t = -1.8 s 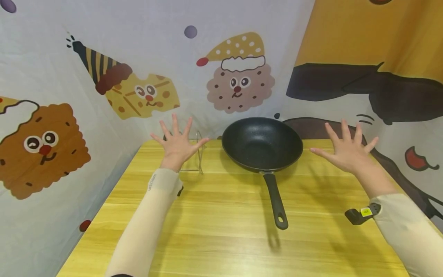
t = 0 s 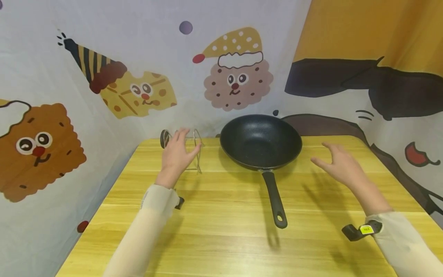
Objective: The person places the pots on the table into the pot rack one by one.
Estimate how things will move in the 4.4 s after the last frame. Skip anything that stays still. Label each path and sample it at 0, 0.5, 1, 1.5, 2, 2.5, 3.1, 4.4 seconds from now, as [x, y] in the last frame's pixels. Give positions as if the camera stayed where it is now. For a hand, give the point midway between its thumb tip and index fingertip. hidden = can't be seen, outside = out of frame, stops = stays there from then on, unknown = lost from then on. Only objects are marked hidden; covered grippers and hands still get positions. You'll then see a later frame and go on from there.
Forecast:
left hand: [196, 136] [200, 143] [207, 151] [219, 159] [237, 171] [260, 184] [271, 190] [278, 188]
right hand: [320, 151] [313, 157] [304, 162] [294, 166] [282, 171] [274, 175] [271, 181] [265, 182]

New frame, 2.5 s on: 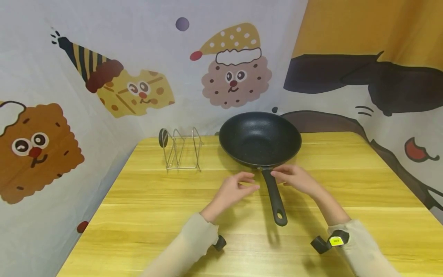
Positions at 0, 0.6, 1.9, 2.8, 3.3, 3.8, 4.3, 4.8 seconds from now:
black wok with long handle: [260, 142] [260, 142] [260, 143] [300, 103] [299, 86] [256, 86] [198, 82] [171, 91]
left hand: [259, 182] [270, 188] [277, 186] [272, 189] [264, 191] [239, 192] [202, 187] [177, 190]
right hand: [273, 173] [270, 179] [264, 180] [266, 171] [261, 170] [233, 170] [194, 168] [171, 171]

